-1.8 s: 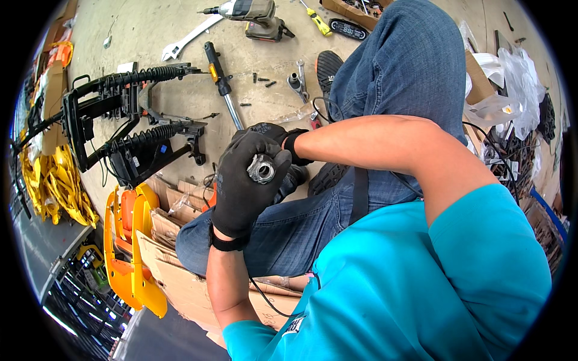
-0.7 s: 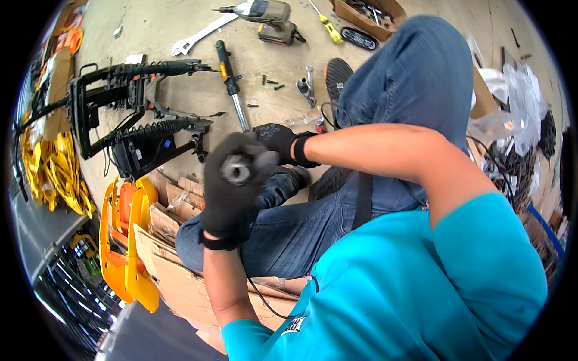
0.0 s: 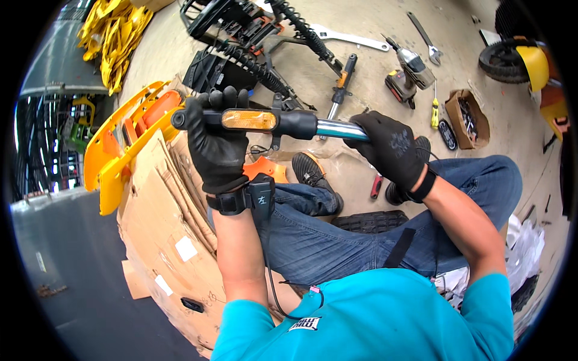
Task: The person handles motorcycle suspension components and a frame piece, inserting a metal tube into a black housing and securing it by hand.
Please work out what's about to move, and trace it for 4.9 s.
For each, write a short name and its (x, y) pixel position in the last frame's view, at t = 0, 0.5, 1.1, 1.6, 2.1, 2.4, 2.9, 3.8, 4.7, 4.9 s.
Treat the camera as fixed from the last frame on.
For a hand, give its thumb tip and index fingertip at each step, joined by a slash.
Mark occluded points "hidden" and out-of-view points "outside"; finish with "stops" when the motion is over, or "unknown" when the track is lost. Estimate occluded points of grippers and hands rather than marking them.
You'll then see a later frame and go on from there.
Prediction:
black and chrome fork shock absorber with amber reflector: (296, 125) (290, 145) (271, 126) (295, 102) (343, 74) (368, 90) (406, 72) (378, 114) (377, 109) (382, 110)
left hand: (187, 104)/(204, 103) (180, 93)/(188, 113) (164, 99)/(179, 105) (189, 107)/(203, 92) (231, 104)/(253, 83) (251, 116)/(270, 81) (257, 104)/(267, 87) (375, 161)/(368, 142) (377, 170)/(357, 130) (381, 172)/(364, 131)
right hand: (349, 142)/(355, 128) (335, 193)/(345, 176) (360, 161)/(345, 127) (392, 100)/(380, 87) (423, 68)/(402, 46) (404, 87)/(379, 73) (436, 59)/(413, 55) (396, 83)/(387, 100) (369, 105)/(364, 111) (372, 107)/(368, 109)

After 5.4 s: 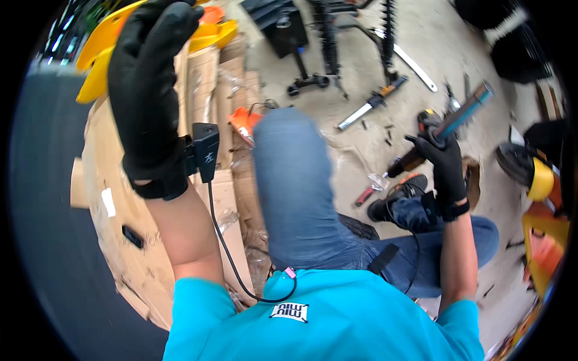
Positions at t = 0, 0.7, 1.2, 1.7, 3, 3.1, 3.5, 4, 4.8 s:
black and chrome fork shock absorber with amber reflector: (435, 139) (408, 154) (400, 155) (401, 153) (425, 147) (425, 144) (408, 142) (428, 148) (421, 141)
black steering stem with fork clamp: (301, 69) (301, 69) (292, 64) (283, 72) (327, 48) (318, 48) (307, 42) (328, 22) (268, 41)
left hand: (173, 28)/(184, 1) (287, 109)/(276, 101) (309, 79)/(292, 70) (302, 81)/(299, 81) (331, 27)/(356, 47) (337, 34)/(356, 47) (336, 38)/(347, 48) (378, 62)/(389, 35) (329, 51)/(329, 32)
right hand: (421, 142)/(426, 125) (394, 158)/(399, 143) (385, 161)/(393, 149) (386, 157)/(395, 149) (408, 160)/(408, 113) (408, 157)/(409, 112) (387, 151)/(385, 125) (415, 154)/(397, 124) (406, 138)/(407, 127)

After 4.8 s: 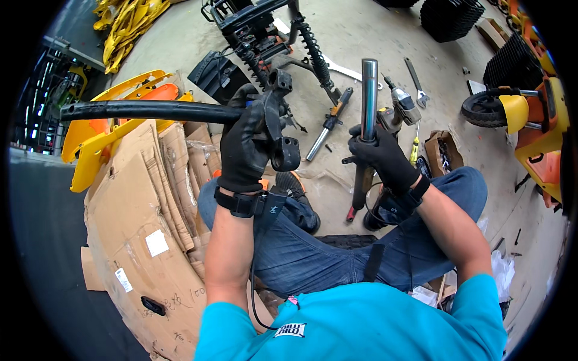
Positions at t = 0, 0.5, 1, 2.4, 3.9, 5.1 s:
black and chrome fork shock absorber with amber reflector: (367, 142) (352, 156) (346, 166) (339, 175) (339, 179) (322, 173)
black steering stem with fork clamp: (208, 113) (195, 122) (198, 117) (218, 117) (227, 113) (249, 109)
left hand: (254, 103)/(252, 86) (240, 110)/(238, 95) (239, 114)/(236, 101) (248, 113)/(255, 100) (272, 118)/(272, 102) (287, 131)/(288, 125)
right hand: (351, 145)/(351, 135) (340, 163)/(343, 154) (334, 178)/(339, 162) (335, 186)/(335, 175) (338, 191)/(340, 181) (325, 186)/(318, 179)

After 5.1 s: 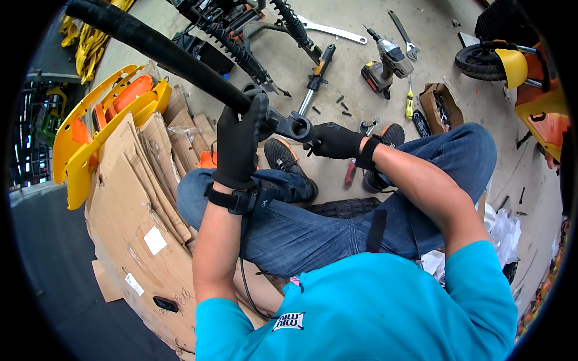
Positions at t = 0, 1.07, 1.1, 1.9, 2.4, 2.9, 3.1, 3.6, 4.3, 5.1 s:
black and chrome fork shock absorber with amber reflector: (312, 138) (322, 148) (321, 149) (328, 148) (330, 151) (326, 156) (326, 156) (326, 162) (330, 155) (324, 139)
black steering stem with fork clamp: (215, 83) (160, 106) (160, 112) (161, 117) (155, 130) (164, 129) (168, 122) (157, 127) (153, 127) (156, 121)
left hand: (260, 99)/(262, 92) (220, 103)/(224, 99) (219, 101)/(224, 99) (210, 99)/(218, 90) (200, 107)/(214, 97) (200, 112)/(207, 97) (203, 109)/(210, 94) (209, 102)/(216, 93) (195, 99)/(214, 91) (195, 102)/(203, 91)
right hand: (316, 152)/(307, 144) (310, 149)/(319, 144) (311, 148)/(319, 144) (316, 144)/(331, 144) (321, 134)/(328, 126) (318, 127)/(330, 129) (320, 134)/(335, 137) (322, 156)/(333, 150) (324, 167)/(336, 149) (326, 151)/(323, 142)

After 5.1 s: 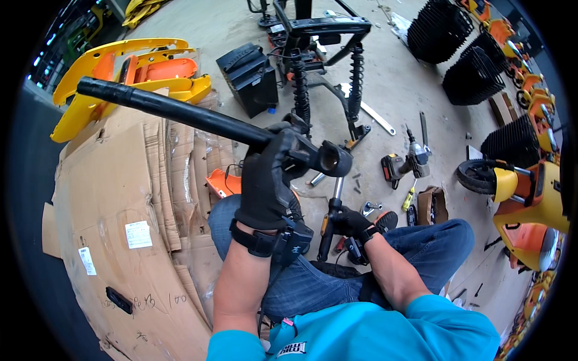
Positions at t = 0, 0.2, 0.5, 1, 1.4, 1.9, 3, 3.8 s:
black and chrome fork shock absorber with amber reflector: (335, 206) (346, 185) (377, 168) (374, 181) (372, 199) (376, 195) (375, 183) (371, 196)
black steering stem with fork clamp: (226, 125) (223, 128) (230, 123) (232, 126) (238, 125) (239, 117) (232, 125) (232, 130)
left hand: (281, 134)/(286, 126) (280, 136)/(286, 124) (281, 126)/(287, 116) (283, 132)/(289, 120) (295, 134)/(301, 123) (309, 130)/(316, 123) (290, 130)/(299, 122) (265, 127)/(277, 119)
right hand: (332, 215)/(330, 207) (338, 197)/(338, 181) (362, 185)/(360, 165) (362, 202)/(362, 181) (360, 213)/(362, 193) (366, 207)/(368, 187) (365, 200)/(368, 183) (363, 208)/(365, 191)

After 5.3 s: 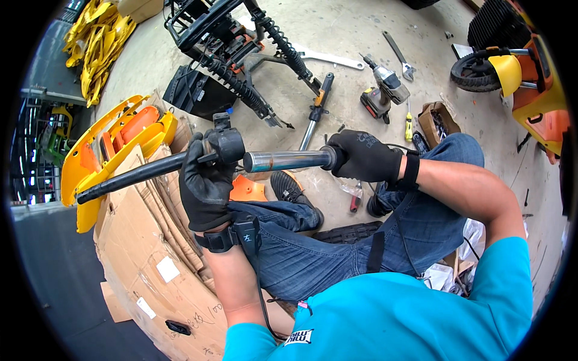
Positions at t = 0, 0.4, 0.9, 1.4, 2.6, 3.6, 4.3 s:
black and chrome fork shock absorber with amber reflector: (331, 158) (331, 159) (330, 161) (333, 160) (348, 144) (349, 142) (342, 147)
black steering stem with fork clamp: (170, 164) (170, 164) (171, 164) (170, 166) (172, 150) (173, 148) (170, 159)
left hand: (189, 148)/(199, 133) (192, 148)/(199, 133) (192, 146)/(199, 133) (202, 147)/(207, 137) (217, 134)/(220, 122) (214, 131)/(218, 118) (203, 140)/(209, 128)
right hand: (337, 171)/(331, 156) (338, 173)/(329, 155) (338, 174)/(330, 157) (334, 175)/(332, 160) (348, 165)/(346, 151) (349, 162)/(349, 149) (343, 166)/(341, 151)

